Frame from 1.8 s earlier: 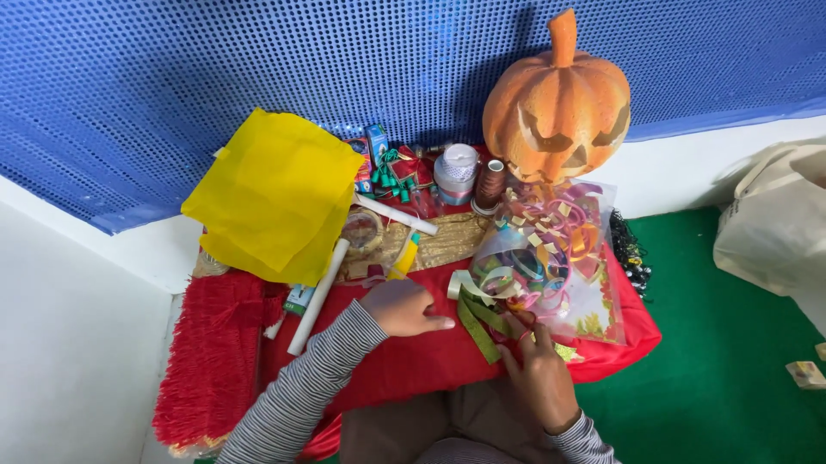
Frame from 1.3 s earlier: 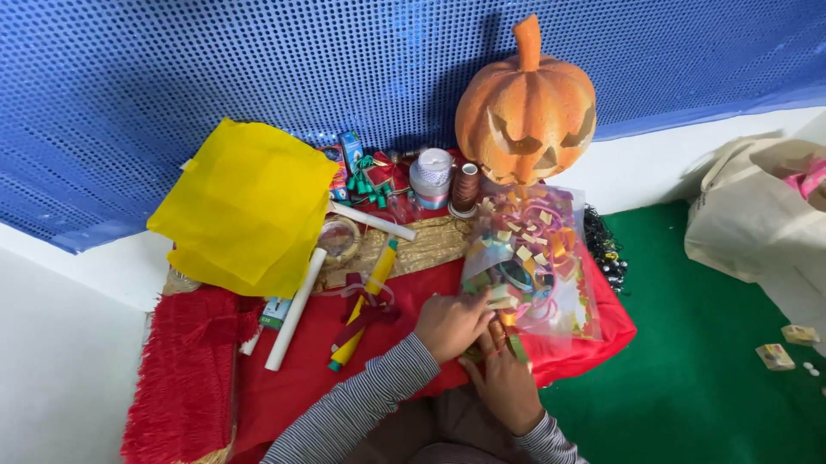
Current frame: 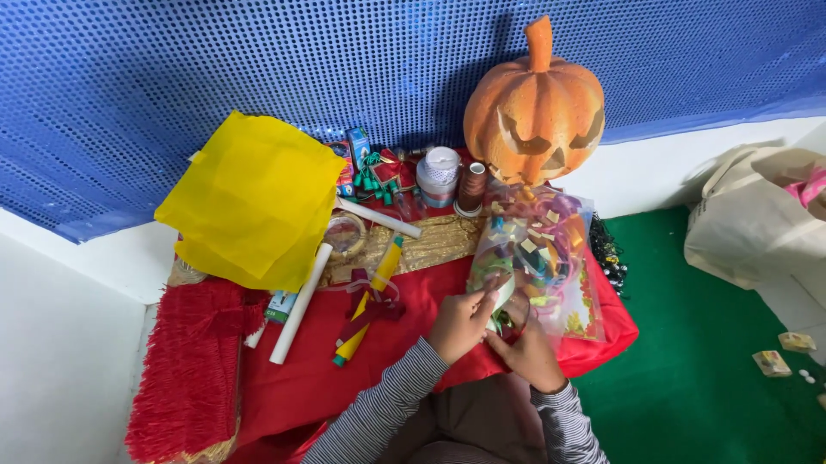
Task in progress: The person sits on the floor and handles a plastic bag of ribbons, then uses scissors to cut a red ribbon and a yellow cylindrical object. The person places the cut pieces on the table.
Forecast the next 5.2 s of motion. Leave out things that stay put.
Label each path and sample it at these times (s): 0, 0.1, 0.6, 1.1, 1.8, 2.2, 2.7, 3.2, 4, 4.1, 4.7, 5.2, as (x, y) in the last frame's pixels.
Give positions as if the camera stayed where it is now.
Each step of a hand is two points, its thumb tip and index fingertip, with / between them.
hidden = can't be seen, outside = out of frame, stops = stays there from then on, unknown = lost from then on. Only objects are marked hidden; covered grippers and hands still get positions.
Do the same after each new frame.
clear plastic bag of ribbons: (533, 258) (533, 259) (535, 265) (535, 272) (529, 263) (529, 264) (530, 261) (523, 268) (521, 274) (521, 275) (516, 281) (532, 275)
bunch of green ribbons: (501, 304) (502, 301) (514, 274) (517, 271) (518, 270) (515, 277) (510, 274) (503, 286) (499, 290) (500, 293) (489, 299) (498, 281)
left hand: (495, 296)/(497, 302) (497, 300)/(498, 299) (543, 351)/(539, 330) (540, 367)/(544, 350) (526, 345)/(516, 307) (521, 342)/(502, 302) (518, 351)/(494, 300) (498, 342)/(474, 298) (472, 347)/(457, 307) (469, 344)/(456, 308) (449, 330)/(445, 301) (463, 306)/(454, 269)
right hand: (483, 329)/(486, 296) (498, 313)/(488, 297) (534, 270)/(538, 253) (518, 279)/(534, 256) (519, 306)/(533, 286) (501, 338)/(517, 297) (507, 326)/(507, 309) (497, 354)/(497, 361) (546, 377)/(544, 365) (536, 373)/(563, 351) (537, 369)/(531, 343) (488, 380)/(493, 348)

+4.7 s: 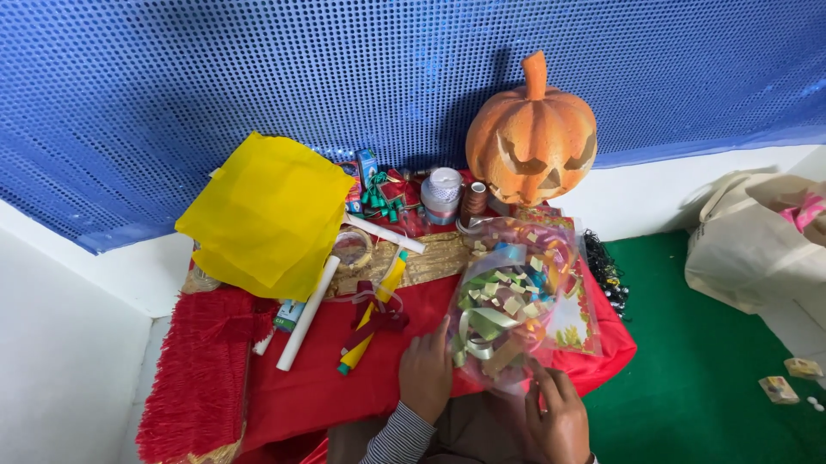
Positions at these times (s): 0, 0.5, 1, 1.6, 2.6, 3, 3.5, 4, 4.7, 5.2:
clear plastic bag of ribbons: (514, 299) (529, 293) (549, 291) (536, 279) (482, 203) stops
dark red ribbon: (376, 307) (376, 307) (376, 307) hidden (367, 306) (367, 306) (370, 297) (368, 300) (362, 263) (330, 235)
sheer pale pink ribbon: (382, 299) (382, 299) (382, 299) hidden (365, 290) (368, 290) (371, 290) (372, 293) (387, 252) (390, 247)
bunch of green ribbons: (488, 316) (497, 298) (511, 295) (489, 293) (441, 208) stops
left hand: (449, 346)/(445, 317) (463, 322)/(454, 286) (479, 312)/(474, 270) (406, 282)/(396, 244) (359, 269)/(361, 261) (347, 272)/(345, 262) (348, 269)/(348, 261) (363, 282)/(357, 269) (349, 271)/(345, 266) (303, 243)/(305, 234)
right hand: (535, 386)/(529, 359) (487, 397)/(492, 365) (473, 381)/(488, 345) (479, 349)/(494, 312) (373, 268)/(370, 263) (379, 265)/(374, 263) (383, 277)/(378, 266) (380, 288)/(370, 272) (402, 257)/(404, 239) (425, 251)/(435, 234)

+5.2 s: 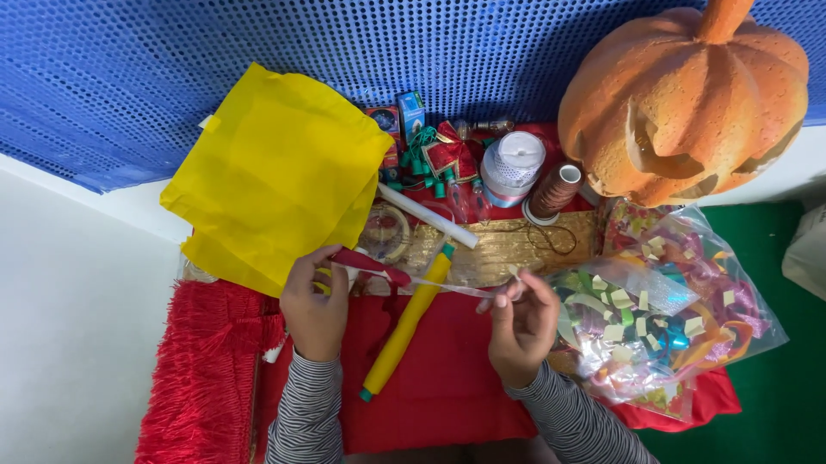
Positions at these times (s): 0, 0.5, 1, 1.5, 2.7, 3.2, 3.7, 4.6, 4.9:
yellow cylinder with green ends: (407, 322) (407, 322) (407, 322) (407, 322) (417, 303) (392, 315) (293, 259) (320, 286) (341, 293)
dark red ribbon: (370, 266) (331, 262) (321, 251) stops
dark red ribbon: (391, 316) (391, 316) (391, 316) (391, 316) (391, 316) (391, 316) (391, 316) (398, 313) (425, 293)
sheer pale pink ribbon: (454, 287) (463, 275) (520, 289) (504, 278) (437, 258) stops
left hand: (332, 262)/(335, 247) (294, 260)/(293, 246) (319, 264)/(291, 230) (355, 270)/(323, 233) (426, 309)/(417, 269) (399, 296)/(402, 254) (276, 257)/(283, 230) (299, 253)/(332, 245) (356, 266)/(360, 253)
right hand: (504, 298)/(522, 277) (537, 291)/(573, 277) (577, 277)/(631, 263) (551, 266)/(593, 238) (523, 267)/(532, 229) (523, 267)/(533, 229) (428, 329)/(411, 314) (409, 358)/(392, 347) (482, 300)/(476, 295)

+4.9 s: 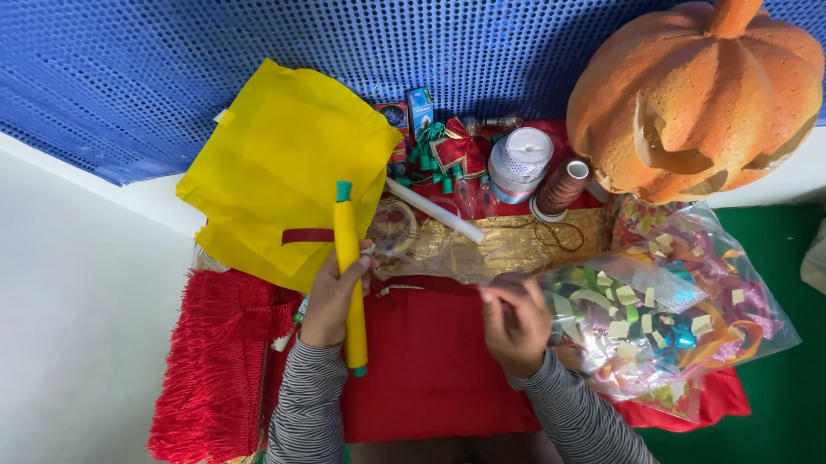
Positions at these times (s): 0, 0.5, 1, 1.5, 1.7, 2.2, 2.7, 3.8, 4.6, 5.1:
yellow cylinder with green ends: (351, 280) (390, 293) (415, 307) (413, 307) (421, 310) (390, 295) (388, 296) (403, 306) (414, 307) (412, 307)
dark red ribbon: (316, 236) (316, 236) (316, 236) (316, 236) (316, 236) (363, 267) (361, 269) (426, 294) (443, 302) (444, 306)
dark red ribbon: (432, 284) (493, 274) (492, 279) (499, 280) (499, 280) (521, 277) (524, 278) (510, 253) stops
left hand: (366, 257)/(370, 245) (419, 282)/(415, 264) (445, 298)/(438, 277) (448, 299)/(442, 277) (450, 306)/(446, 292) (416, 273)/(418, 275) (411, 272)/(414, 249) (430, 294)/(440, 274) (449, 305)/(445, 300) (445, 301)/(440, 297)
right hand: (489, 292)/(483, 288) (567, 273)/(570, 269) (557, 284)/(557, 282) (576, 281)/(578, 283) (575, 284)/(574, 286) (620, 285)/(620, 282) (605, 276)/(608, 274) (467, 294)/(450, 296) (471, 295)/(468, 294) (457, 305)/(470, 303)

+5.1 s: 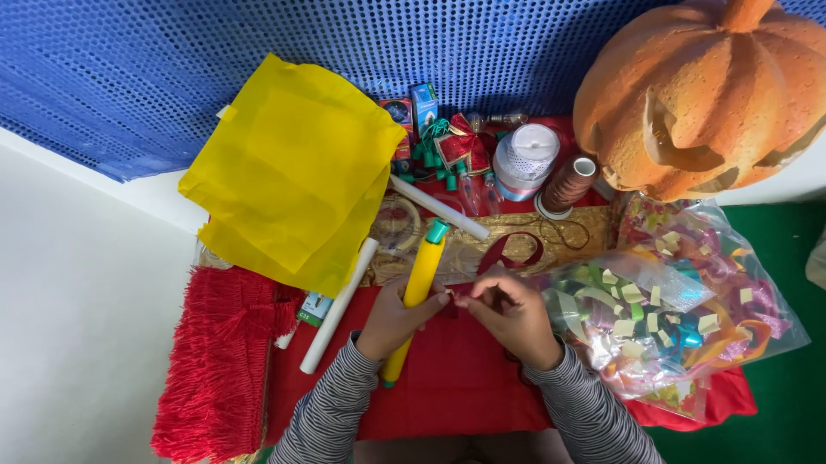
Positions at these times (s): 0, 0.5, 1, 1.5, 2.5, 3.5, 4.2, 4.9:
yellow cylinder with green ends: (414, 303) (417, 303) (424, 309) (420, 307) (413, 304) (425, 310) (435, 299) (449, 323)
dark red ribbon: (453, 302) (449, 307) (451, 312) (451, 308) (443, 298) (462, 299) (466, 294) (476, 290)
left hand: (448, 298)/(443, 294) (451, 298)/(448, 291) (457, 308)/(455, 303) (450, 303)/(451, 299) (440, 292)/(438, 286) (442, 281)/(454, 293) (440, 286)/(442, 272) (475, 332)/(464, 279)
right hand: (460, 302)/(473, 300) (458, 293)/(457, 283) (461, 290)/(458, 293) (470, 284)/(467, 291) (486, 276)/(476, 274) (497, 274)/(505, 284) (500, 270)/(496, 269) (486, 300)/(506, 272)

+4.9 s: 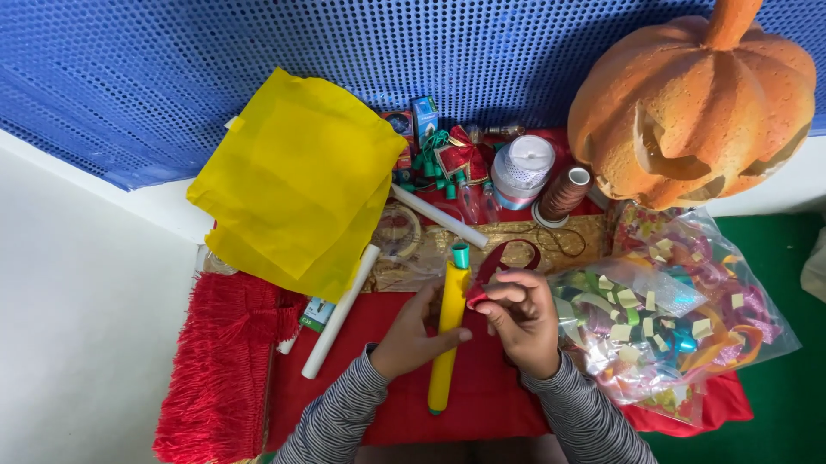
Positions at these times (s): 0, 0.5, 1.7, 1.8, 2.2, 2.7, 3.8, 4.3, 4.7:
yellow cylinder with green ends: (449, 329) (453, 334) (413, 323) (410, 323) (406, 319) (409, 322) (410, 324) (393, 313) (392, 319)
dark red ribbon: (475, 296) (475, 293) (446, 310) (442, 306) (432, 303) (435, 305) (439, 308) (426, 299) (424, 308)
black and red scissors: hidden hidden (515, 382) (515, 382) (520, 370) (489, 380) (475, 397) (485, 427) (463, 379)
left hand: (474, 336)/(463, 286) (455, 312)/(469, 295) (443, 300)/(432, 311) (436, 296)/(425, 307) (427, 281)/(428, 281) (432, 283)/(426, 293) (438, 290)/(426, 310) (419, 280)/(418, 275) (422, 295)/(421, 291)
right hand: (484, 306)/(504, 278) (477, 303)/(497, 278) (588, 436)/(578, 415) (537, 441)/(526, 426) (517, 410)/(534, 379) (485, 418)/(483, 401) (485, 433)/(497, 402) outside/(500, 426) (458, 418)/(437, 375)

